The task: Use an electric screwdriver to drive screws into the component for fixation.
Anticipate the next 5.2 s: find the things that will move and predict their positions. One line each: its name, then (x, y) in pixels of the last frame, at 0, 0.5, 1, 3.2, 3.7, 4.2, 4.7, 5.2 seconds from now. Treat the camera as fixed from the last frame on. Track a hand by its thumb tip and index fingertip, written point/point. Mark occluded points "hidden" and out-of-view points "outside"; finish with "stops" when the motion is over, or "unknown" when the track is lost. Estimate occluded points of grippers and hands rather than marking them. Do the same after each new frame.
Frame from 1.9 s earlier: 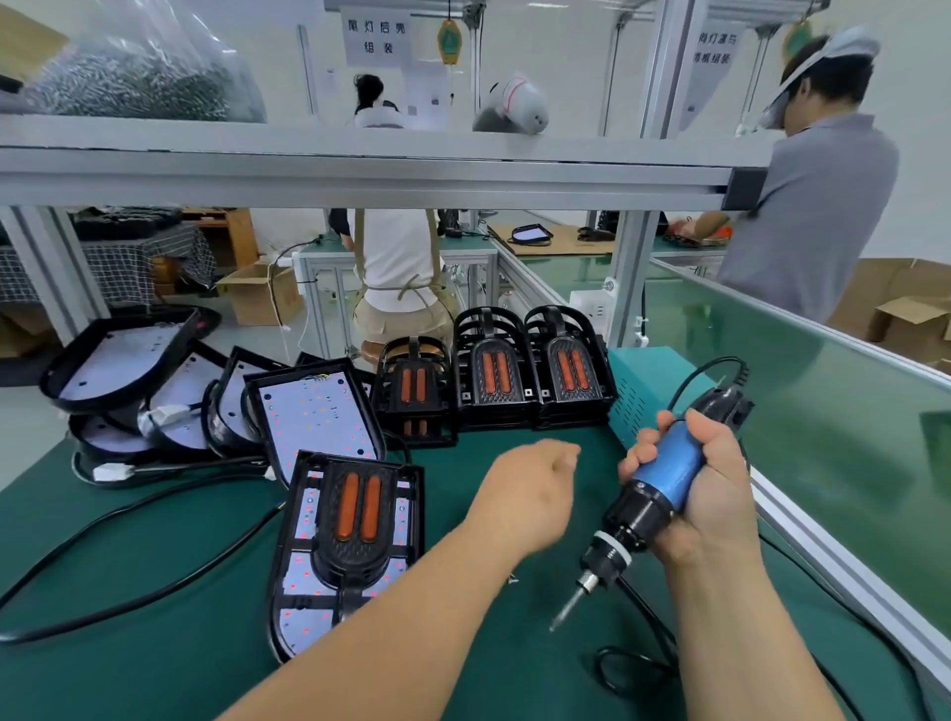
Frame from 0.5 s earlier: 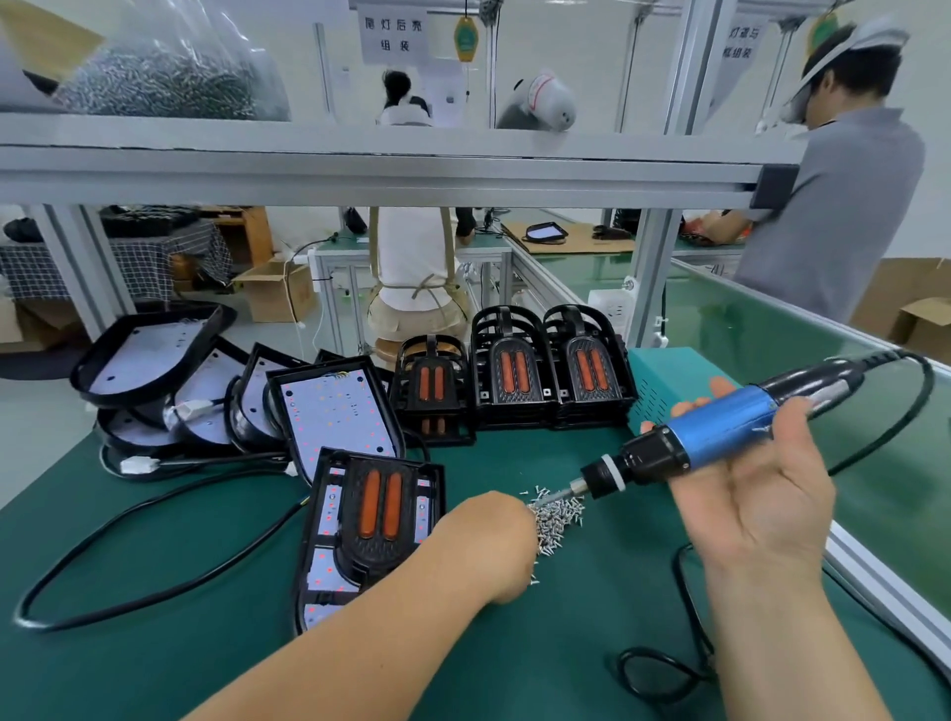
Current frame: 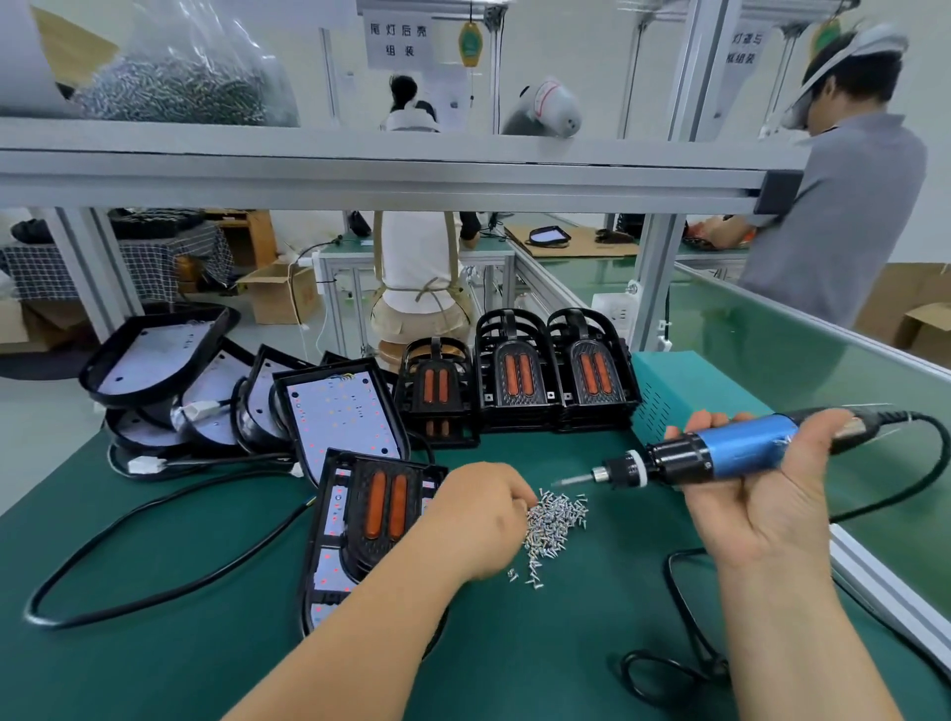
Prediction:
blue and black electric screwdriver: (743, 447) (693, 430) (606, 364) hidden hidden hidden (547, 395) (546, 388)
left hand: (513, 494)/(536, 507) (415, 457)/(415, 453) (361, 426)/(367, 421) unknown
right hand: (838, 405)/(750, 414) (689, 385)/(667, 384) (624, 303)/(609, 307) unknown

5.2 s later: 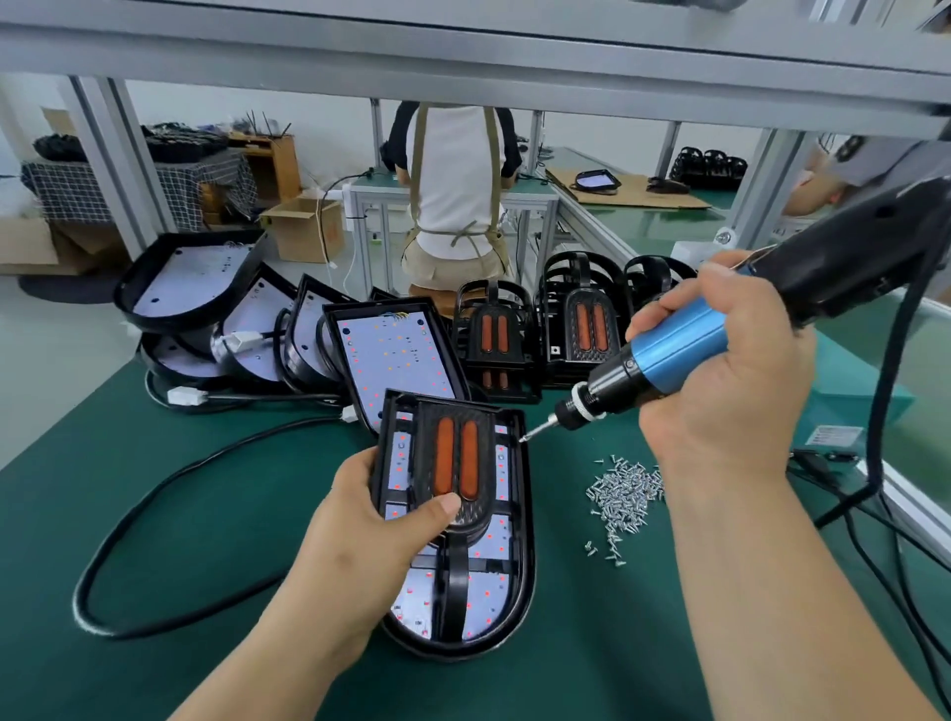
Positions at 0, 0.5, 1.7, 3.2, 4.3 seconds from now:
blue and black electric screwdriver: (684, 342) (602, 367) (642, 334) (613, 383) (601, 385)
small silver screw: (525, 439) (455, 442) (504, 438) (504, 459) (499, 461)
left hand: (460, 500)/(421, 459) (428, 513)/(401, 480) (457, 507)/(424, 411) (453, 516)/(459, 459) (450, 514)/(451, 455)
right hand: (690, 278)/(705, 271) (604, 305)/(620, 293) (641, 255)/(659, 252) (616, 323)/(637, 330) (602, 320)/(622, 336)

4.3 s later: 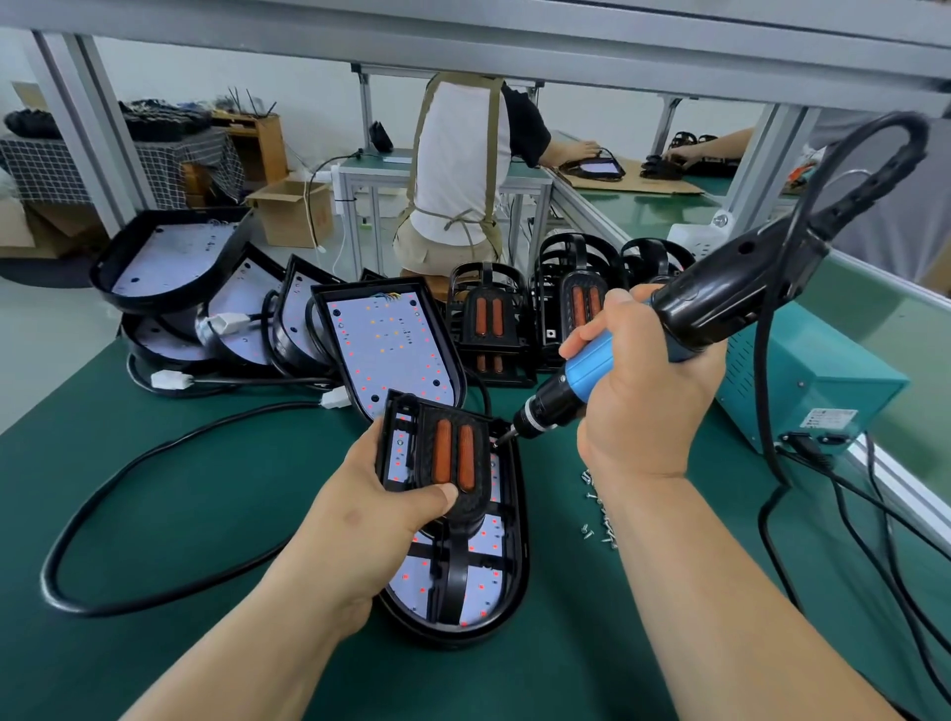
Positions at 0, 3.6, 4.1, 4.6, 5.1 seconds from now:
blue and black electric screwdriver: (602, 366) hidden hidden (714, 307) (566, 308)
small silver screw: hidden (499, 384) (494, 384) (474, 389) (395, 406)
left hand: (445, 499)/(446, 439) (489, 382)/(498, 357) (486, 379)/(488, 363) (409, 428)/(351, 425) (430, 464)/(447, 474)

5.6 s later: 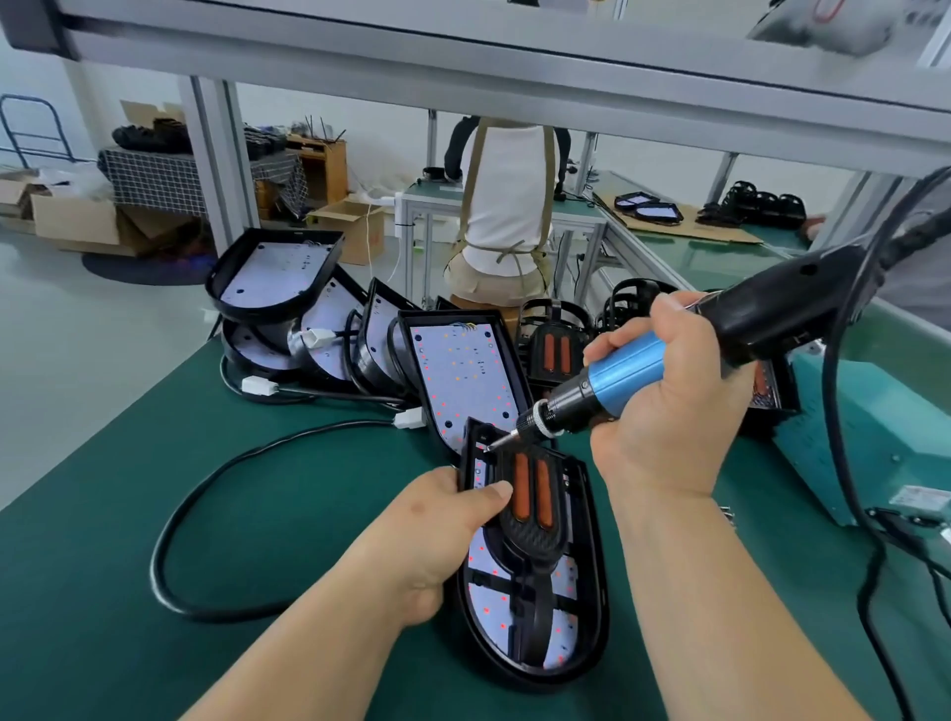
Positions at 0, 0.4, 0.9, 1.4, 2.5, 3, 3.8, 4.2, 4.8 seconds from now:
blue and black electric screwdriver: (635, 370) (603, 382) (586, 341) (589, 346) (650, 349) (856, 492) (931, 514) (946, 512) (937, 504)
black tail light housing with orange reflectors: (532, 550) (531, 549) (533, 548) (533, 548) (533, 548) (533, 548) (555, 560) stops
left hand: (502, 492)/(514, 503) (505, 486)/(502, 496) (505, 479)/(500, 481) (504, 481)/(496, 490) (506, 489)/(506, 501) (490, 463)/(429, 501) (634, 546)/(625, 541) (653, 490)/(661, 504) (642, 494)/(653, 488)
right hand: (650, 307)/(663, 311) (605, 315)/(633, 313) (585, 268)/(610, 274) (593, 277)/(616, 284) (665, 282)/(684, 287) (875, 427)/(867, 456) (944, 452)/(919, 472) outside outside/(948, 453)

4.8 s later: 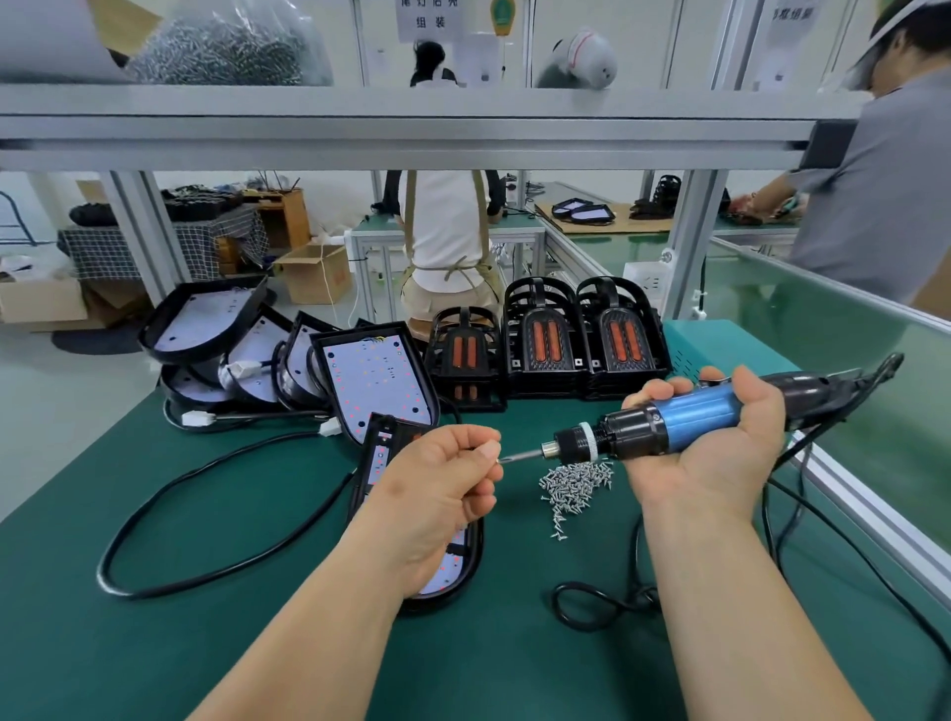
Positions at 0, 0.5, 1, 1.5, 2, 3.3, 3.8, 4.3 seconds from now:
blue and black electric screwdriver: (698, 415) (692, 415) (631, 425) (659, 420) (601, 432) (556, 432) (539, 436) (538, 437)
black tail light housing with orange reflectors: (416, 508) (416, 508) (415, 505) (425, 473) (427, 479) (434, 467) stops
small silver screw: (501, 461) (505, 458) (458, 509) (480, 482) (461, 504) (455, 505) stops
left hand: (493, 447)/(501, 441) (501, 433)/(501, 436) (415, 515)/(355, 498) (450, 516)/(424, 482) (447, 512)/(430, 483) (454, 517)/(422, 459) (454, 516)/(421, 458) (461, 512)/(428, 461)
right hand: (718, 363)/(701, 375) (713, 365)/(700, 375) (640, 372)/(633, 377) (672, 368)/(669, 374) (611, 382)/(614, 384) (551, 382)/(558, 378) (541, 383)/(533, 403) (540, 387)/(536, 403)

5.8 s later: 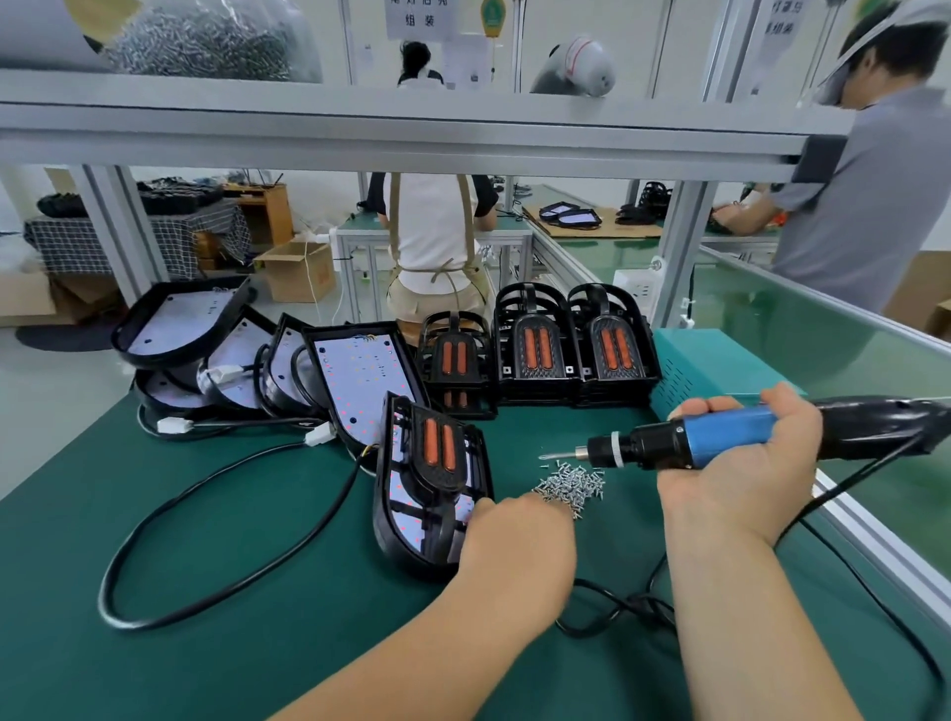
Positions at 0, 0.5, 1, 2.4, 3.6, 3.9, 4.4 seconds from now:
blue and black electric screwdriver: (730, 436) (726, 438) (713, 435) (698, 427) (620, 438) (594, 441) (533, 436)
black tail light housing with orange reflectors: (431, 485) (431, 485) (431, 485) (431, 485) (439, 489) (455, 470) (453, 468)
small silver screw: hidden hidden hidden (507, 461) (424, 500) (406, 510) (386, 503)
left hand: (534, 547)/(545, 525) (538, 505)/(542, 494) (509, 435)/(517, 455) (501, 440)/(511, 469) (453, 554)/(424, 496) (440, 543)/(431, 474) (436, 521)/(428, 473)
right hand: (756, 385)/(747, 404) (754, 389)/(745, 408) (755, 396)/(737, 409) (727, 375)/(711, 385) (643, 381)/(626, 394) (610, 388)/(606, 380) (543, 386)/(550, 375)

